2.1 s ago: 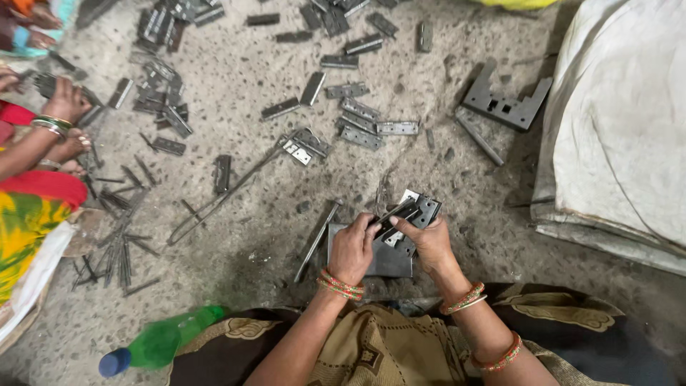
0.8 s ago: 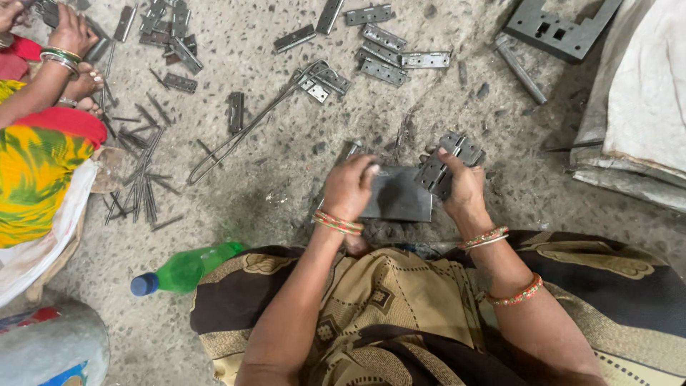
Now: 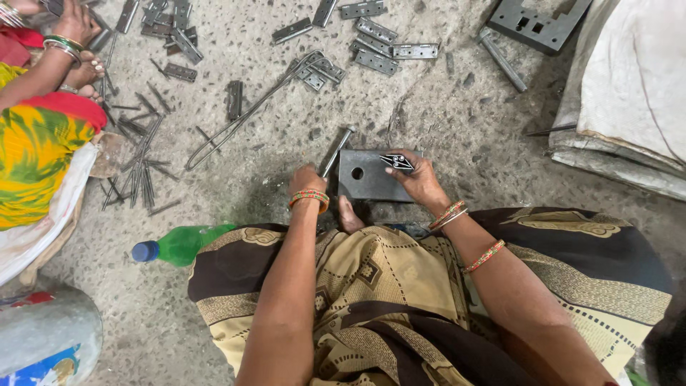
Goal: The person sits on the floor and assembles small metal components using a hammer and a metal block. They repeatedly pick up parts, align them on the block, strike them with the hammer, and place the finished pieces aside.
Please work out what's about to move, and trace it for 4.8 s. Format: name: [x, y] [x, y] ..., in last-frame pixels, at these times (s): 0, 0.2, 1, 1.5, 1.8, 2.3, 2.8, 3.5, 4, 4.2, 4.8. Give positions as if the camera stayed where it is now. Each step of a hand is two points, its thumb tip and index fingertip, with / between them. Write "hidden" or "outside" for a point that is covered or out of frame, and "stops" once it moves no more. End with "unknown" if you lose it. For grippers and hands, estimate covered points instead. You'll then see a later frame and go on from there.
long steel bolt used as a hammer: [333, 157] [333, 155] [344, 109] [376, 143] [388, 158] [401, 168] [390, 158] [380, 150] [379, 151] [366, 132] [326, 142]
left hand: [324, 179]/[316, 175] [322, 184]/[313, 176] [330, 154]/[328, 151] [357, 174]/[353, 167] [374, 181]/[371, 174] [384, 190]/[379, 182] [370, 187]/[366, 179] [365, 174]/[362, 165] [367, 172]/[363, 166] [352, 163]/[348, 155] [325, 157]/[321, 159]
right hand: [386, 171]/[384, 156] [386, 169]/[386, 155] [383, 170]/[384, 155] [385, 170]/[385, 157] [384, 170]/[386, 156] [384, 168]/[385, 154] [386, 170]/[387, 157] [386, 169]/[386, 157] [387, 169]/[388, 156] [387, 169]/[387, 157] [393, 169]/[396, 148]

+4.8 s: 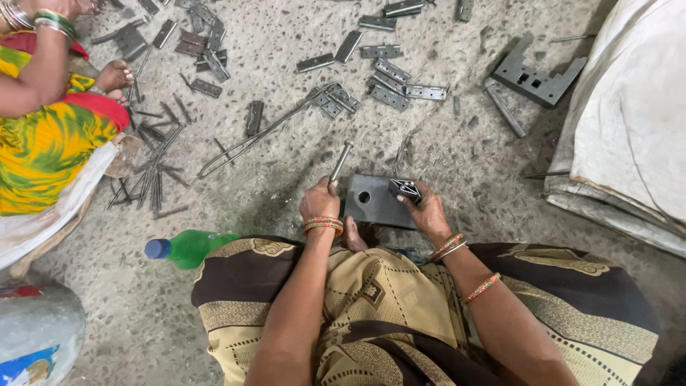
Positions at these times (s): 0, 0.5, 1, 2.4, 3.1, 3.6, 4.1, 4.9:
stack of metal hinges: [405, 190] [429, 193] [483, 197] hidden hidden hidden hidden hidden
long steel bolt used as a hammer: [339, 166] [343, 180] [344, 177] [342, 188] stops
long bent wire hook: [266, 132] [266, 132] [266, 132] [266, 132] [278, 133] [275, 136] [354, 169] [347, 160]
left hand: [334, 181]/[330, 182] [340, 197]/[336, 193] [342, 191]/[338, 188] [316, 142]/[310, 138] [247, 154]/[246, 142] [259, 147]/[252, 142] [364, 196]/[355, 175] [353, 228]/[341, 197]
right hand: [397, 198]/[401, 179] [427, 184]/[426, 184] [496, 195]/[493, 188] [545, 182]/[543, 183] [449, 199]/[445, 197] [429, 204]/[426, 200] [376, 169]/[370, 171] [425, 180]/[432, 167]

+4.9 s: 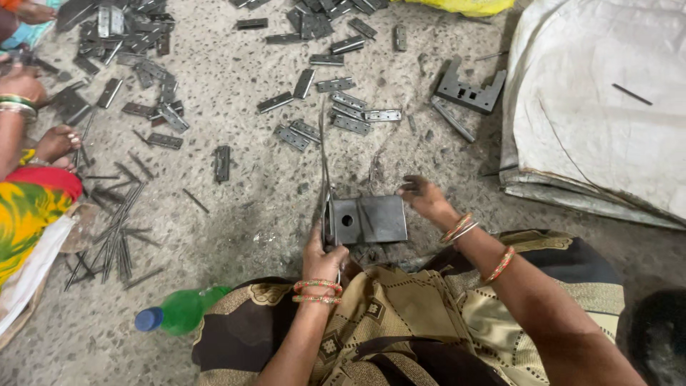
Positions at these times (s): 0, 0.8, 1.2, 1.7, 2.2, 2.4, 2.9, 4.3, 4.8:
long bent wire hook: [325, 188] [337, 25] outside [327, 64] [361, 6] outside outside outside [340, 20]
left hand: [343, 252]/[324, 224] [329, 72]/[321, 47] [361, 8]/[359, 16] [319, 104]/[315, 73] outside outside/[362, 6] [298, 65]/[293, 33] outside [319, 44]/[329, 30]
right hand: [400, 193]/[402, 181] [449, 188]/[471, 185] [457, 207]/[480, 203] [456, 199]/[478, 193] [463, 208]/[483, 205] [462, 211]/[481, 208] [463, 203]/[484, 199] [465, 206]/[489, 205] [464, 203]/[484, 200]

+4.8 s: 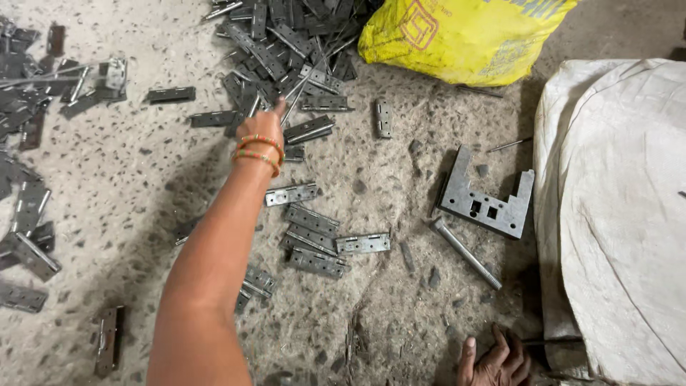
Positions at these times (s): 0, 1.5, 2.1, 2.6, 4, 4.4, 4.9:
long bent wire hook: [295, 94] [310, 80] [298, 91] [289, 100] [269, 80] [293, 63] [320, 44]
left hand: [269, 119]/[282, 99] [280, 129]/[291, 97] [323, 79]/[330, 55] [262, 147]/[274, 110] [263, 133]/[255, 92] [326, 72]/[326, 51] [311, 71]/[305, 73]
right hand: [473, 340]/[497, 330] [467, 348]/[501, 340] [470, 361]/[507, 352] [469, 347]/[502, 337] [467, 345]/[505, 334] [462, 363]/[500, 354] [456, 352]/[495, 343]

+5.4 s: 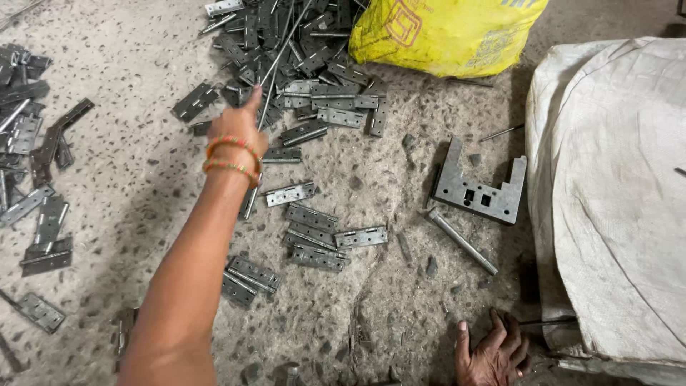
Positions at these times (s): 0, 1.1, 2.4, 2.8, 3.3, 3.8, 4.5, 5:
long bent wire hook: [275, 64] [293, 130] [278, 218] [234, 310] [255, 122] [277, 153] [258, 234] [302, 159]
left hand: [255, 136]/[258, 90] [269, 179]/[280, 136] [235, 272]/[257, 232] outside/[211, 324] [249, 165]/[246, 129] [250, 181]/[256, 160] [215, 338]/[216, 279] [279, 202]/[292, 166]
right hand: [464, 323]/[496, 316] [449, 313]/[482, 301] [437, 292]/[470, 284] [457, 281]/[484, 281] [456, 305]/[488, 303] [456, 310]/[488, 304] [450, 302]/[481, 295] [453, 307]/[485, 301]

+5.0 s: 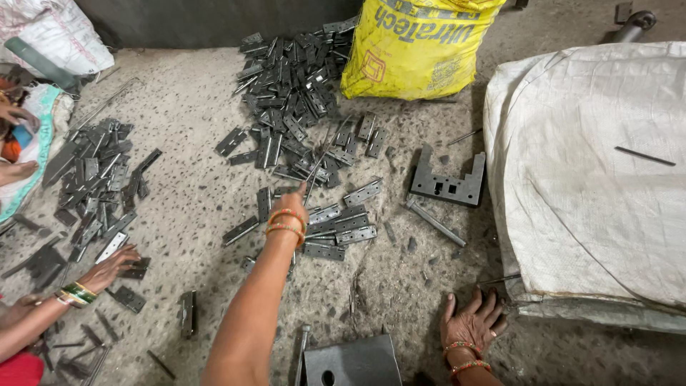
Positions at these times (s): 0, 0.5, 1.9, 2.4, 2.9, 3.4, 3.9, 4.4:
long bent wire hook: [312, 177] [280, 312] [269, 278] [236, 259] [258, 256] [217, 353] [209, 311] [150, 349]
left hand: [296, 211]/[305, 183] [241, 385]/[255, 332] [255, 319]/[263, 278] [228, 309]/[223, 266] [251, 285]/[251, 250] outside/[203, 365] [217, 356]/[214, 339] outside/[145, 378]
right hand: [453, 293]/[483, 287] [444, 279]/[477, 272] [427, 283]/[431, 266] [428, 280]/[432, 265] [447, 248]/[450, 239] [452, 247]/[454, 238] [480, 231]/[480, 224] [473, 231]/[474, 225]

